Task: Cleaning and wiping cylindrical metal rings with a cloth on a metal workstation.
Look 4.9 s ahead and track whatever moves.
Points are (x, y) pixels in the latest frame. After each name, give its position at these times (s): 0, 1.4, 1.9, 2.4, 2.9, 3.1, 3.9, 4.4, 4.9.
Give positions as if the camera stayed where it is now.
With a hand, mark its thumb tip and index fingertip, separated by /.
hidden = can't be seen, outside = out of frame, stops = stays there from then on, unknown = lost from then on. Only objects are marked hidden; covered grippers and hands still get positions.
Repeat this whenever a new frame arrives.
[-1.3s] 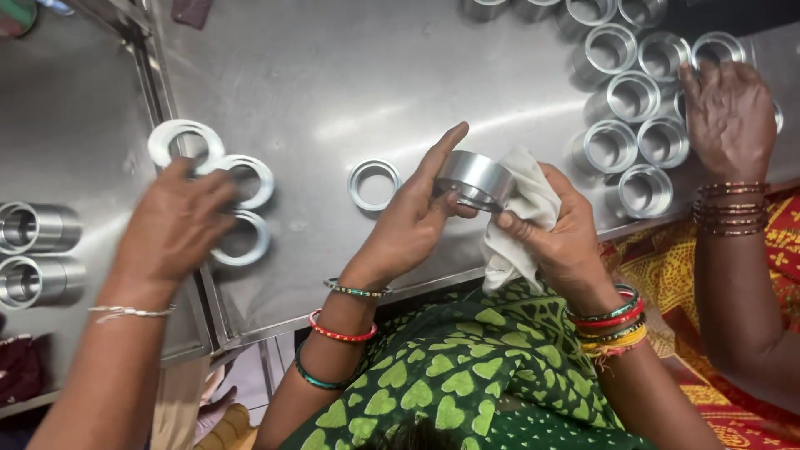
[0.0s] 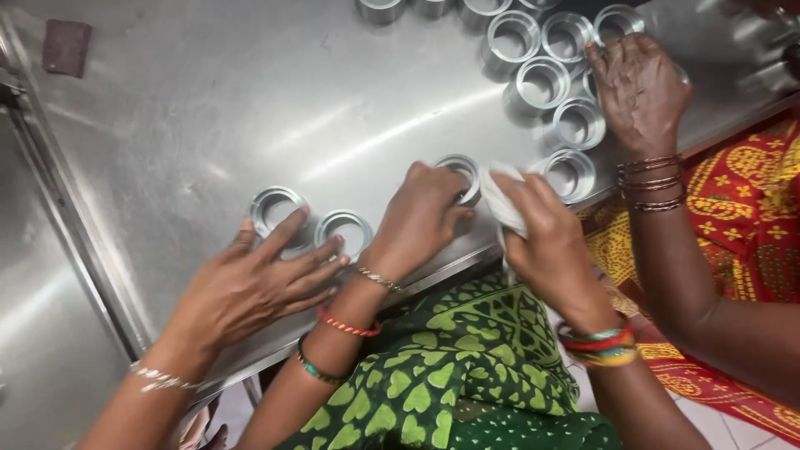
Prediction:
white cloth: (505, 206) (442, 223) (393, 263) (449, 175) (435, 193) (453, 246) (420, 208) (345, 259) (298, 192)
silver metal ring: (456, 180) (380, 200) (310, 236) stops
silver metal ring: (541, 85) (541, 85) (479, 88) (429, 187) (406, 209) (427, 198) (319, 209) (143, 288) (93, 285)
left hand: (458, 215)/(465, 197) (386, 202)/(391, 143) (447, 140)/(478, 102) (446, 194)/(442, 184) (438, 227)/(437, 209) (438, 229)/(434, 207) (346, 198)/(339, 138) (273, 213)/(265, 187) (240, 185)/(264, 176)
right hand: (488, 243)/(470, 201) (417, 222)/(419, 174) (411, 270)/(375, 249) (479, 192)/(457, 144) (436, 199)/(413, 157) (442, 197)/(420, 173) (392, 207)/(396, 166) (316, 251)/(301, 206) (316, 236)/(271, 221)

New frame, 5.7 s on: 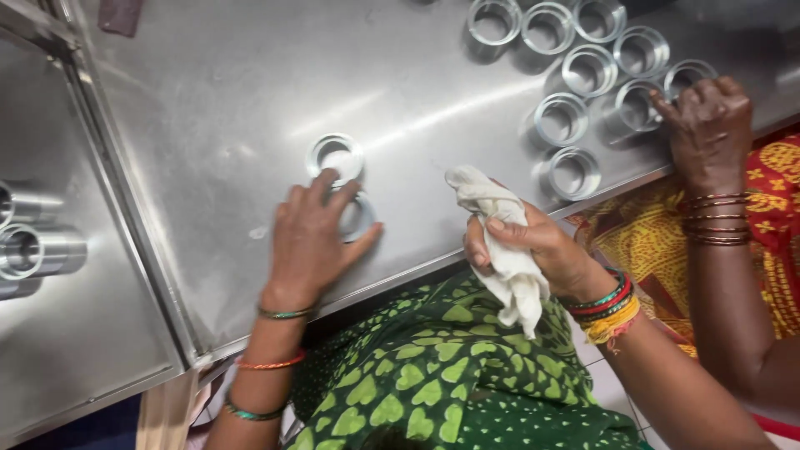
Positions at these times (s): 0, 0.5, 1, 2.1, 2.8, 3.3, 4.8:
white cloth: (502, 244) (643, 199) (534, 203) (509, 233) (417, 151) (494, 255) (471, 242)
silver metal ring: (335, 159) (258, 190) stops
silver metal ring: (352, 215) (256, 259) stops
silver metal ring: (571, 172) (571, 172) (472, 189) (464, 184) (402, 150) (359, 193) (304, 228)
silver metal ring: (559, 120) (559, 120) (559, 120) (559, 120) (559, 120) (559, 120) (466, 198)
left hand: (378, 232)/(356, 189) (452, 189)/(470, 153) (477, 221)/(470, 211) (445, 210)/(449, 166) (400, 132)/(415, 134) (378, 191)/(368, 164) (468, 234)/(462, 214)
right hand: (492, 223)/(458, 203) (664, 173)/(617, 150) (525, 206)/(537, 169) (482, 214)/(485, 169) (431, 184)/(397, 166) (486, 244)/(445, 203) (468, 202)/(452, 166)

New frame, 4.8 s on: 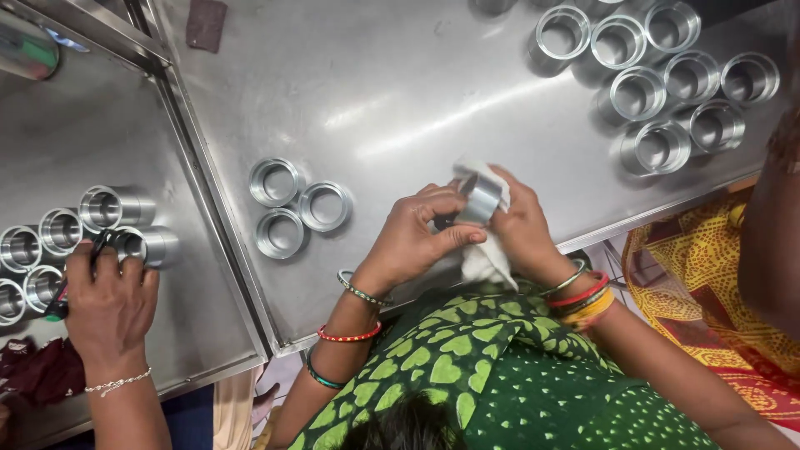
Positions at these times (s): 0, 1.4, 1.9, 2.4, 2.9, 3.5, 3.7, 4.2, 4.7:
white cloth: (485, 244) (540, 247) (499, 253) (512, 269) (467, 256) (430, 147) (518, 46) (518, 235) (595, 219)
silver metal ring: (479, 200) (396, 221) (396, 221) (396, 221) (396, 221) (396, 221) (396, 221) (396, 221) (385, 196)
silver metal ring: (560, 35) (493, 141) (515, 204) (515, 213) (455, 184) (409, 142) (392, 122) (383, 121) (369, 147)
left hand: (480, 235)/(477, 215) (483, 164)/(485, 155) (483, 239)/(481, 217) (496, 247)/(491, 230) (443, 157)/(457, 131) (400, 97)/(421, 107) (383, 72)/(407, 76) (400, 103)/(394, 85) (382, 191)/(358, 164)
right hand: (484, 204)/(469, 167) (526, 232)/(524, 203) (482, 206)/(474, 170) (490, 213)/(473, 189) (448, 225)/(455, 187) (436, 184)/(399, 138) (434, 87)/(395, 100) (503, 222)/(468, 183) (590, 199)/(577, 176)

